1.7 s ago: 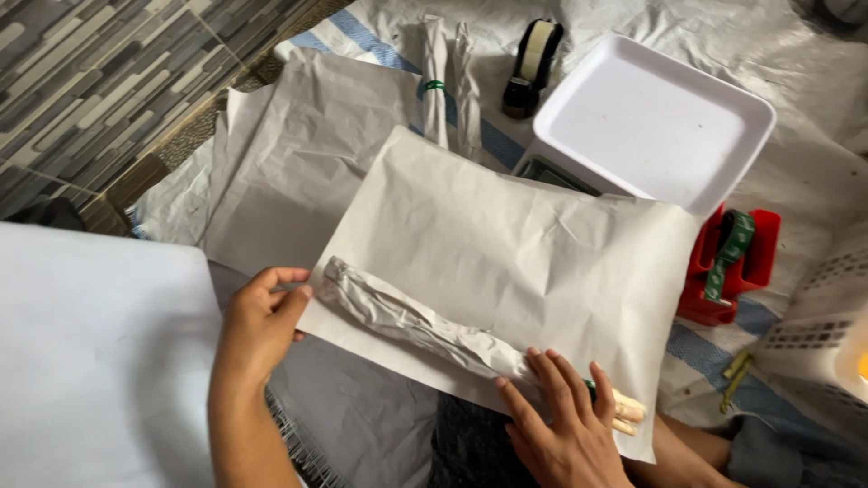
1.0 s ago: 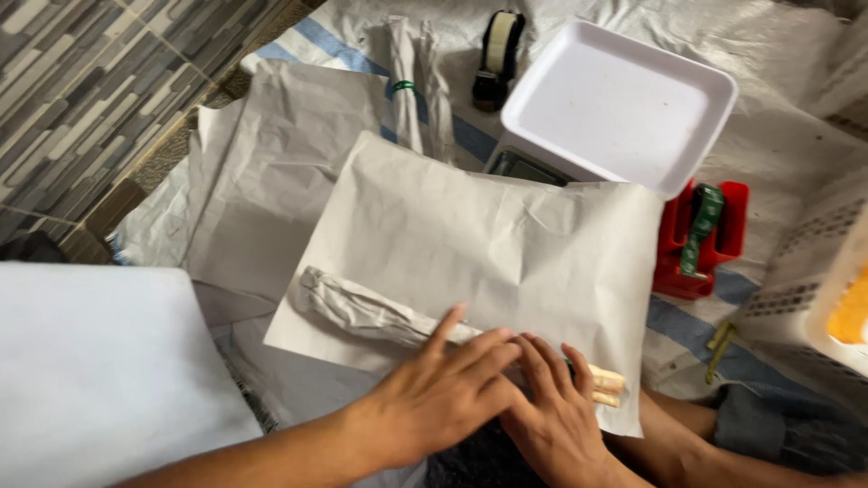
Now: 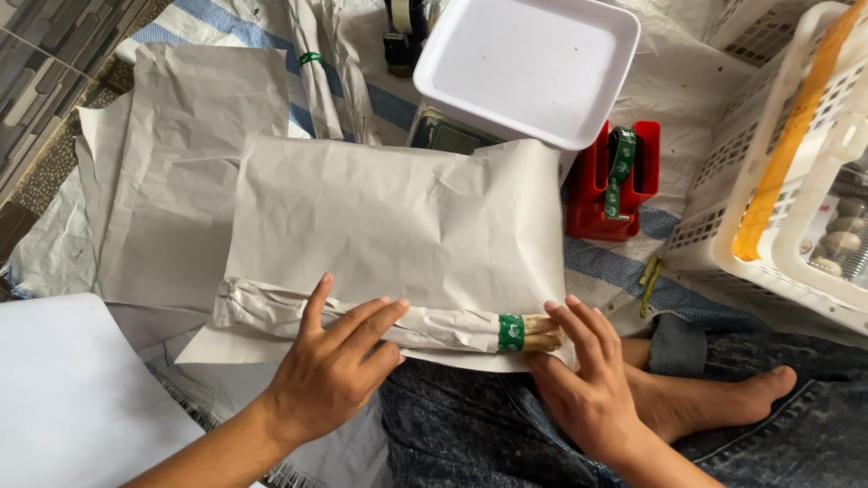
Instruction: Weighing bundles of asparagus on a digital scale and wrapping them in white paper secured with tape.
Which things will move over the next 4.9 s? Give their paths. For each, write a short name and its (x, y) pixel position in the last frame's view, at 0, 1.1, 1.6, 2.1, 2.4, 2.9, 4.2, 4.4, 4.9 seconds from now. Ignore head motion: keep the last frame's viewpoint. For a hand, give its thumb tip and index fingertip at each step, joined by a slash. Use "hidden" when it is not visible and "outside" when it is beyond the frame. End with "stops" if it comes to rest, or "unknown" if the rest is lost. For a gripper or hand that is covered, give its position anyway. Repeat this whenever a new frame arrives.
white wrapping paper sheet: (400, 247) (429, 257) (439, 250) (435, 229) (426, 241) (426, 239) (412, 268) (420, 278) (418, 297)
paper-sleeved asparagus bundle with green tape: (400, 323) (434, 319) (438, 317) (438, 306) (451, 294) hidden hidden hidden hidden
left hand: (393, 356)/(388, 359) (397, 355)/(394, 356) (402, 354)/(399, 357) (397, 330)/(400, 320) (396, 307)/(395, 303) (391, 294)/(385, 299) (403, 337)/(405, 305) (395, 339)/(401, 310) (398, 224)/(384, 211)
right hand: (533, 368)/(535, 355) (655, 294)/(643, 292) (609, 246)/(600, 255) (616, 347)/(606, 311) (604, 271)/(604, 269) (472, 383)/(451, 352) (477, 307)/(448, 267) (477, 307)/(457, 274) (483, 324)/(469, 297)

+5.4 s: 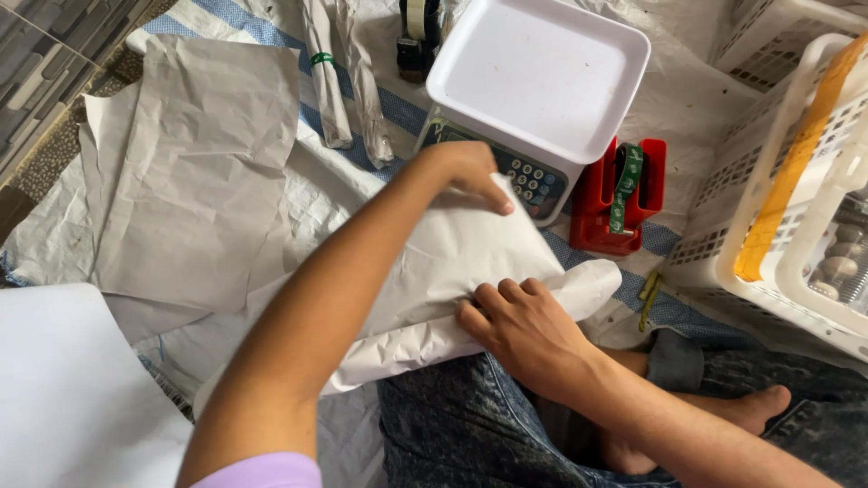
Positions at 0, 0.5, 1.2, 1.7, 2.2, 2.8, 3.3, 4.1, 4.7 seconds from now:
white wrapping paper sheet: (427, 298) (434, 304) (396, 304) (388, 281) (387, 293) (388, 297) (397, 303) (404, 303) (415, 285)
left hand: (505, 218)/(489, 201) (559, 191)/(570, 179) (243, 319)/(250, 298) (143, 241)/(156, 218) (341, 349)/(354, 301) (356, 368)/(357, 310) (383, 343)/(363, 329) (395, 348)/(397, 285) (399, 302)/(393, 269)
right hand: (484, 322)/(464, 302) (485, 320)/(464, 302) (487, 335)/(463, 309) (491, 341)/(457, 295) (494, 340)/(452, 286) (498, 327)/(475, 291) (489, 331)/(466, 289) (475, 319)/(452, 286) (475, 302)/(451, 261)

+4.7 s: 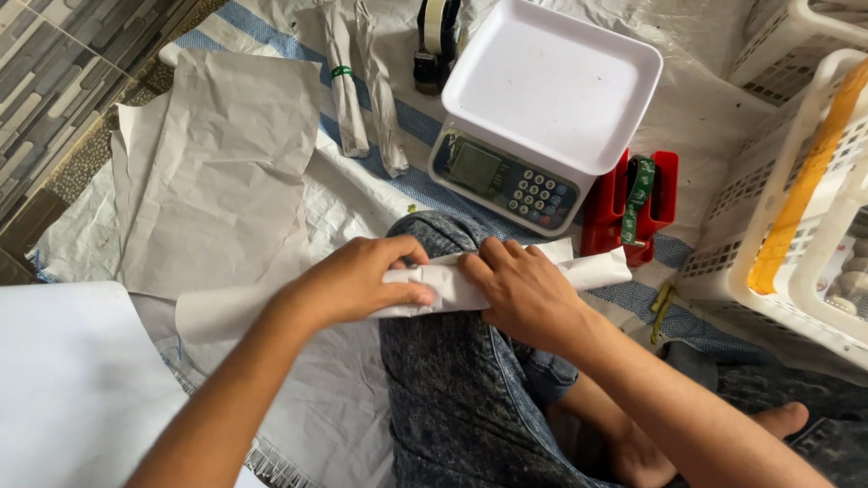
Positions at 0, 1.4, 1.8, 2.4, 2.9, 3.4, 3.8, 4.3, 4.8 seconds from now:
white wrapping paper sheet: (437, 285) (302, 211) (323, 161) (352, 178) (343, 183) (334, 191) (339, 187) (361, 184) (355, 175)
left hand: (423, 299)/(417, 268) (337, 379)/(372, 350) (300, 290)/(240, 262) (319, 278)/(294, 254) (335, 324)/(318, 287) (301, 342)/(315, 297) (274, 315)/(315, 268) (294, 300)/(264, 266) (326, 293)/(252, 273)
right hand: (493, 305)/(471, 264) (292, 340)/(276, 321) (307, 132)/(317, 105) (346, 117)/(349, 105) (305, 208)/(306, 185) (324, 155)/(331, 140) (334, 154)/(341, 144) (334, 192)/(339, 170) (339, 187)/(344, 177)

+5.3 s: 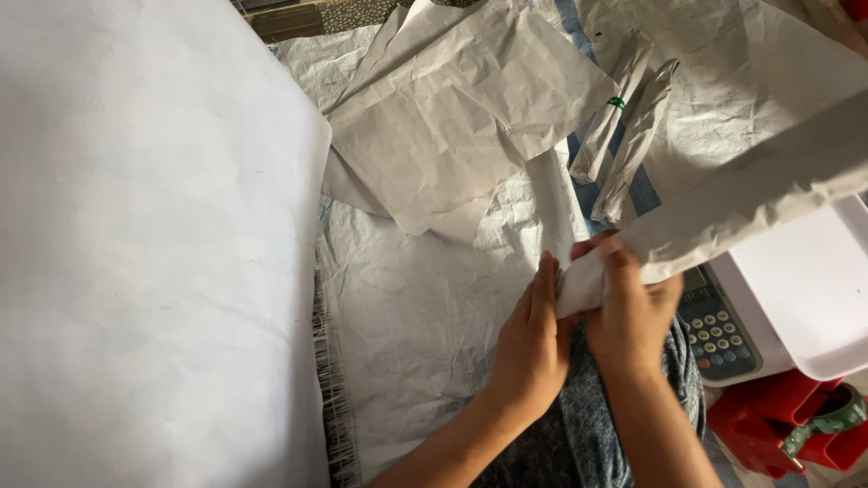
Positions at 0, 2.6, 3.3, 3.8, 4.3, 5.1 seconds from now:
white wrapping paper sheet: (739, 203) (741, 450) (713, 471) (709, 424) outside outside
left hand: (572, 313)/(544, 258) outside (761, 417)/(816, 415) (728, 310)/(774, 324) outside outside
right hand: (605, 256)/(617, 237) outside (697, 449)/(730, 409) outside (771, 487)/(750, 444) outside

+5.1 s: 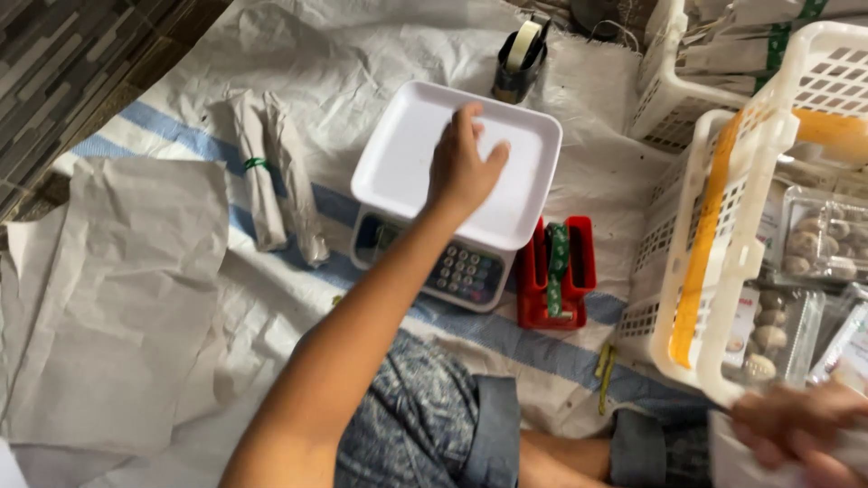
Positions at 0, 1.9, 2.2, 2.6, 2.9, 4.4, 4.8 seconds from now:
white wrapping paper sheet: (773, 458) hidden (851, 386) outside outside (663, 358) (618, 342)
black tape dispenser: (519, 61) (489, 162) (488, 155) (488, 155) (488, 155) (488, 155) (480, 160)
left hand: (506, 149)/(480, 112) (463, 120)/(531, 106) (585, 213)/(620, 169) (727, 469)/(698, 402) (697, 467)/(706, 429) (504, 235)/(498, 233) (483, 205)/(478, 196)

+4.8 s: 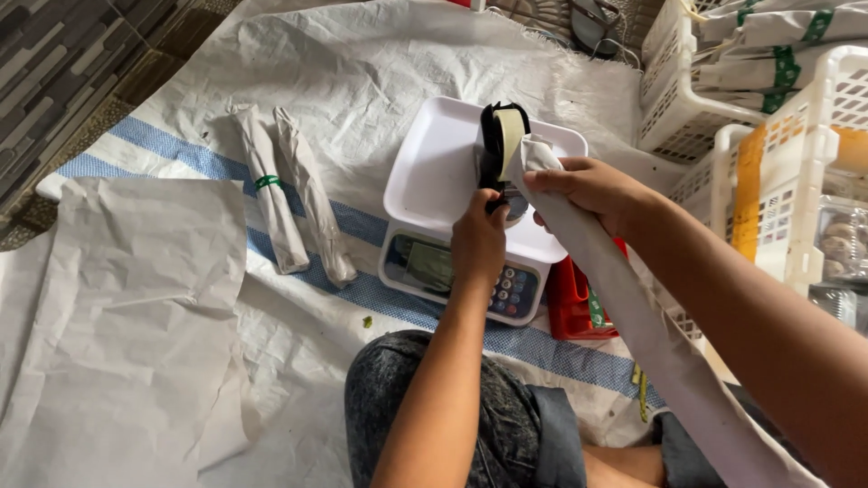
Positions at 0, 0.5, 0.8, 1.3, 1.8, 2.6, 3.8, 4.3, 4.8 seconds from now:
white wrapping paper sheet: (651, 339) (648, 349) (655, 407) (652, 423) (666, 416) (693, 324) (648, 218) (651, 219) (650, 225)
left hand: (505, 206)/(498, 197) (505, 200)/(500, 193) (506, 201)/(502, 194) (533, 261)/(533, 265) (531, 267)/(535, 268) (508, 253)/(513, 248) (519, 266)/(521, 256) (530, 246)/(508, 238) (508, 230)/(500, 202)
right hand: (528, 183)/(534, 188) (546, 206)/(551, 216) (576, 289)/(571, 299) (571, 295)/(569, 306) (556, 321)/(555, 289) (550, 282)/(556, 261) (541, 245)/(536, 228) (537, 245)/(538, 232) (541, 250)/(551, 242)

